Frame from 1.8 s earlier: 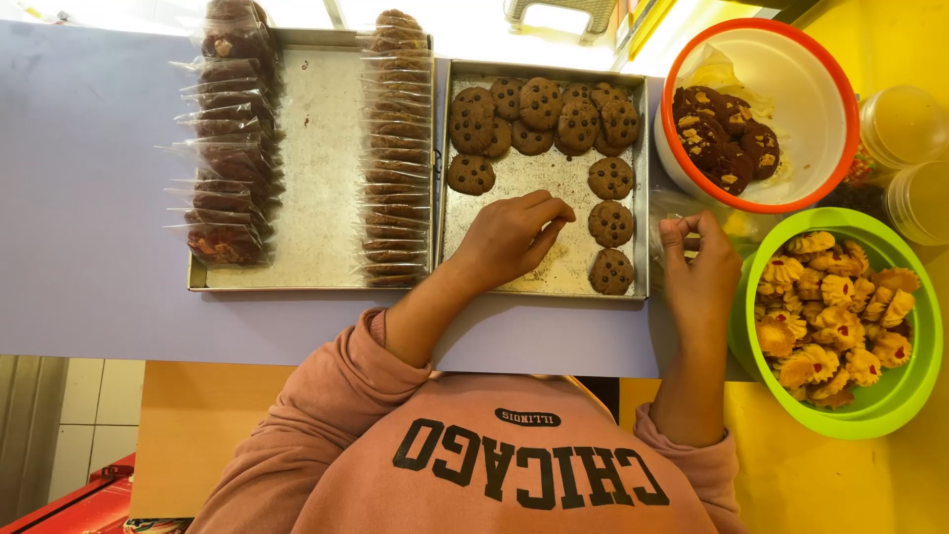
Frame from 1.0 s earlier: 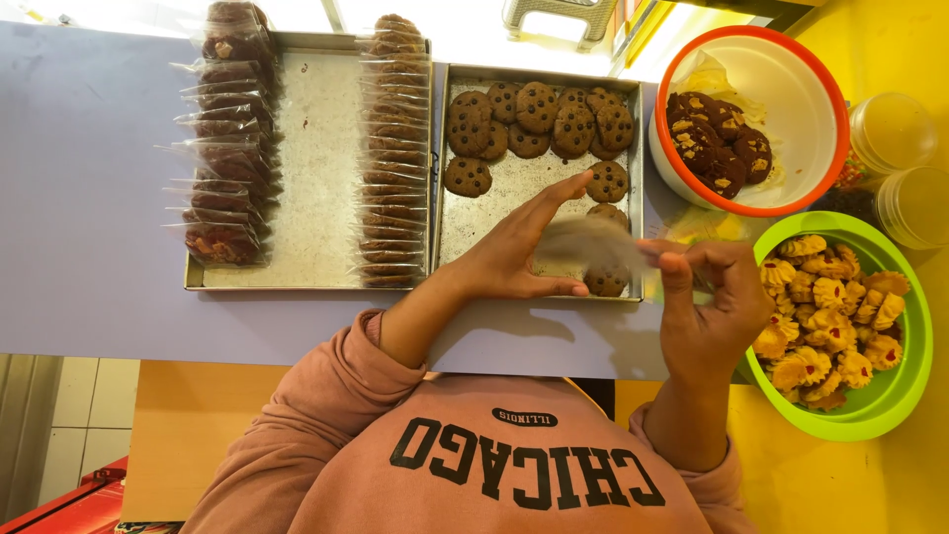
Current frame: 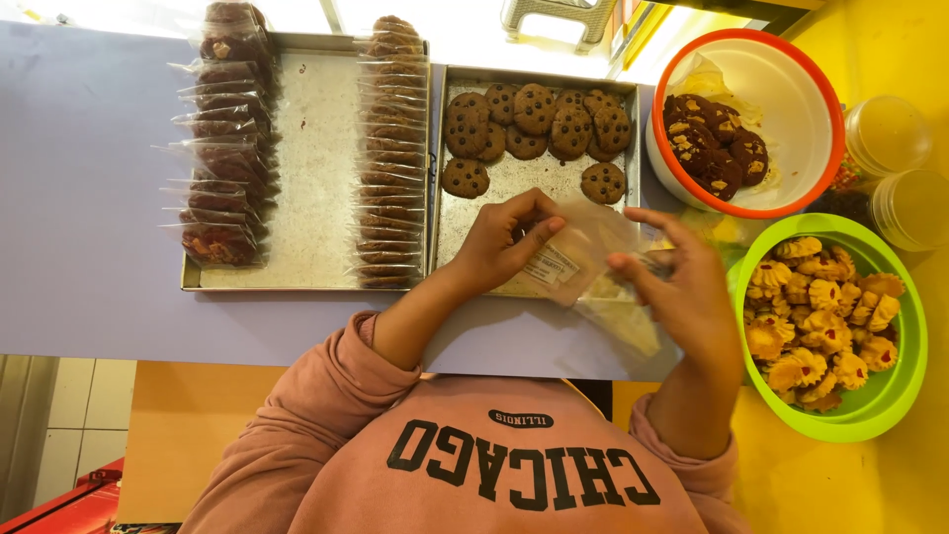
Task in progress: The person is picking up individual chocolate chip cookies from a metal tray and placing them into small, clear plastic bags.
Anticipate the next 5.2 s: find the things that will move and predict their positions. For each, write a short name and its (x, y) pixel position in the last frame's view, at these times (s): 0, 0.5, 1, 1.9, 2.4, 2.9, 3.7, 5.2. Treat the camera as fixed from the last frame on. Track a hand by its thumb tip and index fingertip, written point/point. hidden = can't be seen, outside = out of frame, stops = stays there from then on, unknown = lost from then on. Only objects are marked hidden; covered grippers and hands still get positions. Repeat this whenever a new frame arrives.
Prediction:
stack of clear plastic bags: (601, 274) (688, 266) (687, 237) stops
small clear plastic bag: (571, 249) (701, 232) (616, 230) (522, 164) (541, 191) (539, 182) (529, 189) (521, 197)
left hand: (562, 224)/(562, 225) (564, 225)/(566, 186) (581, 265)/(578, 182) (510, 176)/(502, 119) (549, 201)/(550, 206) (535, 189)/(539, 166) (533, 194)/(527, 151) (538, 197)/(531, 188)
right hand: (609, 260)/(625, 213) (721, 242)/(759, 224) (615, 200)/(626, 180) (535, 179)/(536, 127) (540, 177)/(545, 174) (544, 169)/(565, 170) (528, 179)/(531, 174) (519, 194)/(529, 195)

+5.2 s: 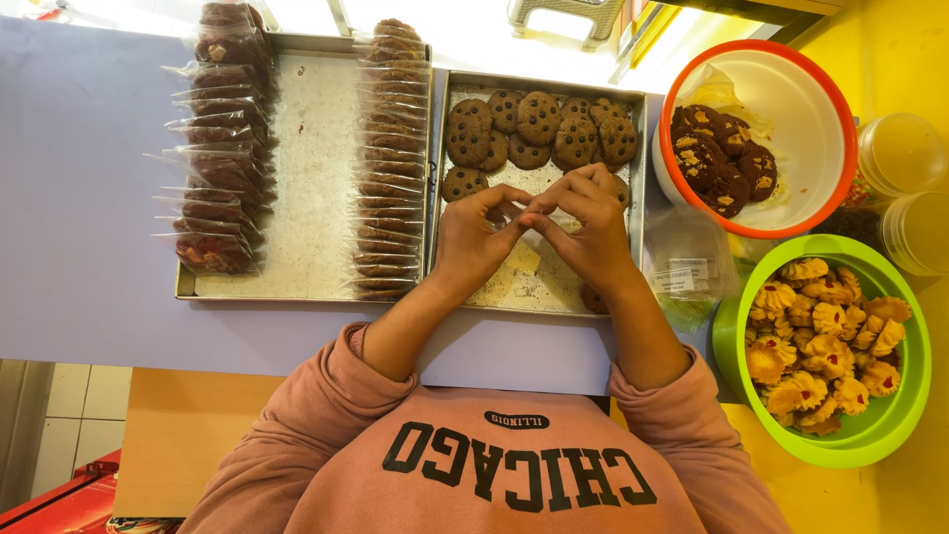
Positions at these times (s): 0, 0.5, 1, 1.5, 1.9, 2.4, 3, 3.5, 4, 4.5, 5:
small clear plastic bag: (522, 214) (520, 212) (521, 211) (516, 209) (514, 198) (523, 191) (520, 194) (532, 193) (538, 186) (528, 192) (532, 182)
left hand: (540, 213)/(533, 204) (534, 201)/(499, 191) (537, 222)/(526, 204) (523, 219)/(505, 179) (517, 215)/(498, 174) (508, 218)/(491, 168) (507, 220)/(494, 165) (504, 185)/(496, 140) (510, 189)/(530, 172) (516, 191)/(527, 153) (530, 199)/(544, 176)
right hand: (520, 211)/(531, 212) (541, 192)/(542, 201) (527, 208)/(523, 207) (525, 209)/(523, 204) (530, 209)/(529, 198) (546, 192)/(523, 214) (537, 198)/(522, 207) (554, 200)/(535, 195) (539, 201)/(545, 188) (541, 199)/(527, 163) (533, 206)/(525, 191)

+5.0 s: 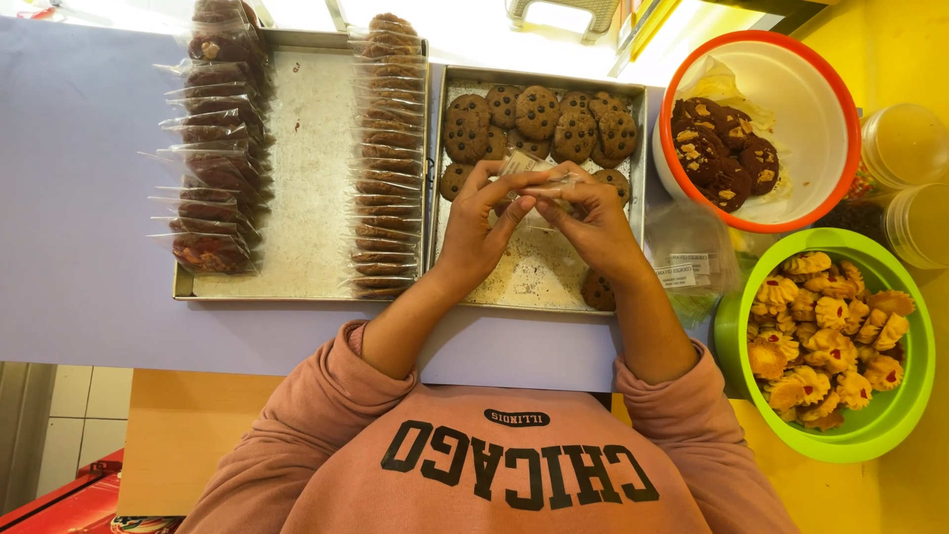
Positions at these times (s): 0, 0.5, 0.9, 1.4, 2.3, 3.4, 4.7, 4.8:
small clear plastic bag: (531, 178) (530, 186) (524, 177) (523, 177) (525, 180) (521, 178) (510, 163) (511, 166)
dark chocolate cookie with nuts: (727, 187) (727, 187) (727, 187) (727, 187) (735, 173) (708, 102) (561, 166) (563, 168)
left hand: (529, 195)/(543, 171) (514, 179)/(528, 177) (504, 170)/(516, 172) (505, 175)/(514, 172) (510, 178)/(519, 176) (503, 176)/(513, 172) (505, 177)/(510, 159) (508, 180)/(513, 160)
right hand: (532, 202)/(523, 187) (542, 187)/(544, 180) (685, 136)/(679, 117) (737, 149)/(739, 140) (751, 164)/(745, 159) (751, 77)/(801, 75) (578, 170)/(620, 128) (586, 167)/(618, 130)

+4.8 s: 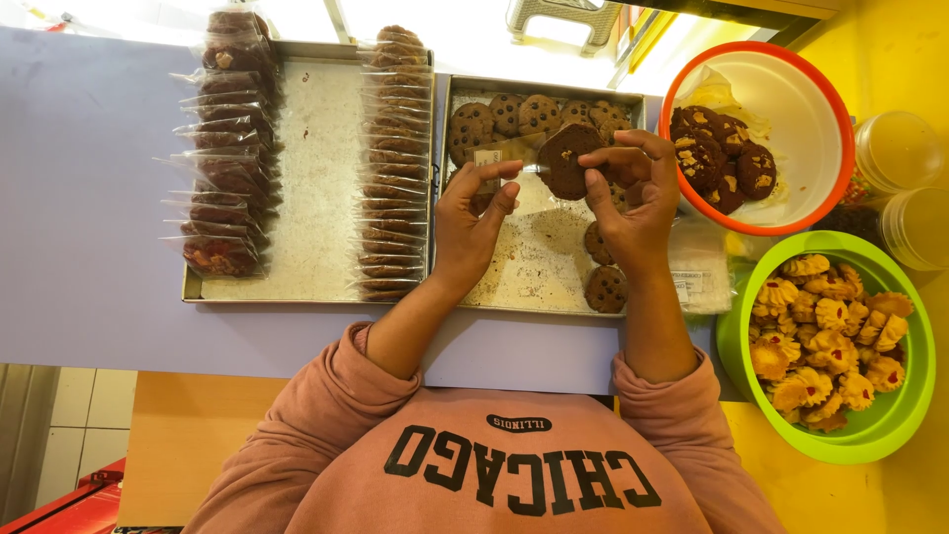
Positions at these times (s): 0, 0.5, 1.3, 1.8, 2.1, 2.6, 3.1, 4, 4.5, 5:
small clear plastic bag: (516, 169) (517, 171) (513, 177) (511, 176) (512, 178) (515, 181) (519, 177) (525, 184) (518, 181) (527, 202)
dark chocolate cookie with nuts: (571, 162) (576, 163) (548, 173) (548, 175) (549, 178) (549, 185) (549, 178) (541, 183) (519, 187) (522, 202)
left hand: (513, 183)/(518, 164) (528, 193)/(527, 161) (529, 186)/(449, 108) (520, 187)/(446, 124) (528, 195)/(456, 123) (538, 203)/(459, 123) (542, 212)/(449, 116) (502, 178)/(509, 149) (499, 176)/(508, 162) (519, 183)/(520, 160)
right hand: (589, 170)/(620, 135) (595, 170)/(624, 135) (573, 180)/(590, 148) (571, 176)/(579, 152) (566, 176)/(578, 155) (559, 179)/(571, 159) (564, 173)/(574, 158) (559, 174)/(570, 165) (562, 174)/(552, 170) (608, 156)/(590, 139)

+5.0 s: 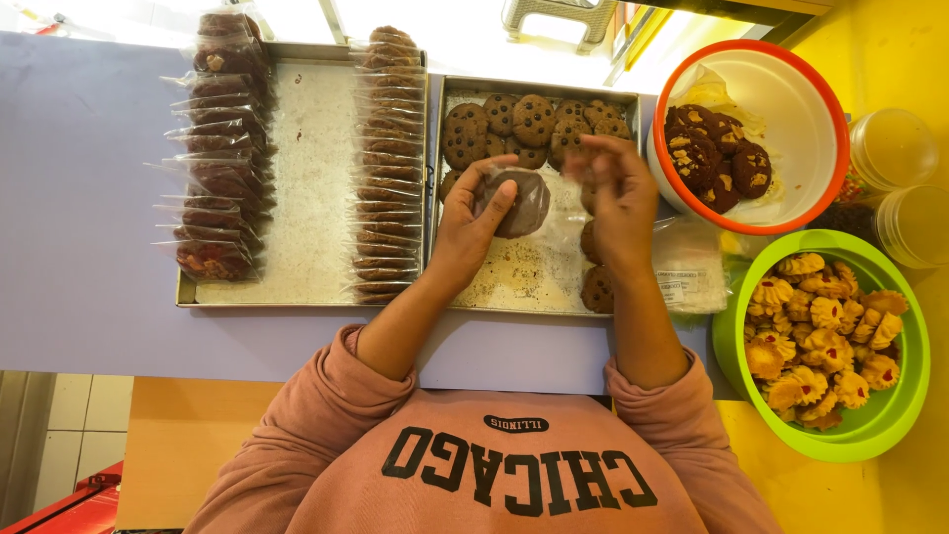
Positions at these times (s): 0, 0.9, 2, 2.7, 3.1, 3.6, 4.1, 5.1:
small clear plastic bag: (519, 203) (535, 188) (526, 187) (527, 183) (523, 188) (520, 185) (522, 182) (527, 178)
dark chocolate cookie with nuts: (515, 203) (535, 188) (526, 189) (527, 185) (522, 188) (520, 185) (523, 182) (525, 178)
left hand: (511, 185)/(512, 161) (528, 202)/(525, 179) (501, 188)/(508, 191) (503, 185)/(496, 201) (503, 187)/(492, 212) (499, 192)/(489, 220) (498, 194)/(489, 223) (529, 205)/(531, 182)
right hand: (600, 157)/(582, 140) (541, 193)/(552, 177) (558, 179)/(541, 176) (556, 177)/(547, 191) (558, 182)/(555, 204) (553, 191)/(561, 221) (556, 191)/(561, 216) (570, 177)/(580, 175)

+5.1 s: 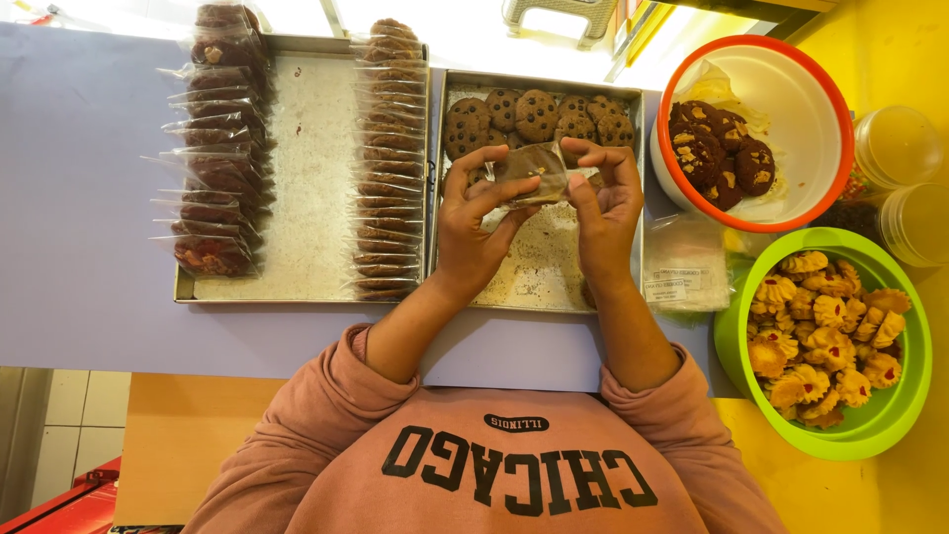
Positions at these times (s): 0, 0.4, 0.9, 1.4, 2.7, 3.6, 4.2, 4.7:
stack of clear plastic bags: (685, 266) (685, 266) (685, 266) (685, 266) (685, 266) (685, 266) (667, 265) (660, 256)
small clear plastic bag: (531, 174) (525, 192) (529, 187) (532, 184) (228, 253) (221, 275) stops
dark chocolate cookie with nuts: (529, 174) (522, 194) (529, 189) (532, 186) (228, 253) (221, 275) stops
left hand: (533, 201)/(535, 178) (524, 196)/(524, 174) (524, 196)/(524, 175) (525, 193)/(512, 174) (231, 253)/(211, 244) (360, 248)/(348, 229) (580, 230)/(580, 209) (560, 232)/(563, 222)
right hand: (574, 173)/(584, 171) (527, 202)/(536, 175) (532, 196)/(542, 174) (534, 193)/(550, 179) (630, 164)/(609, 148) (683, 252)/(740, 232) (668, 269)/(701, 241) (672, 256)/(687, 228)

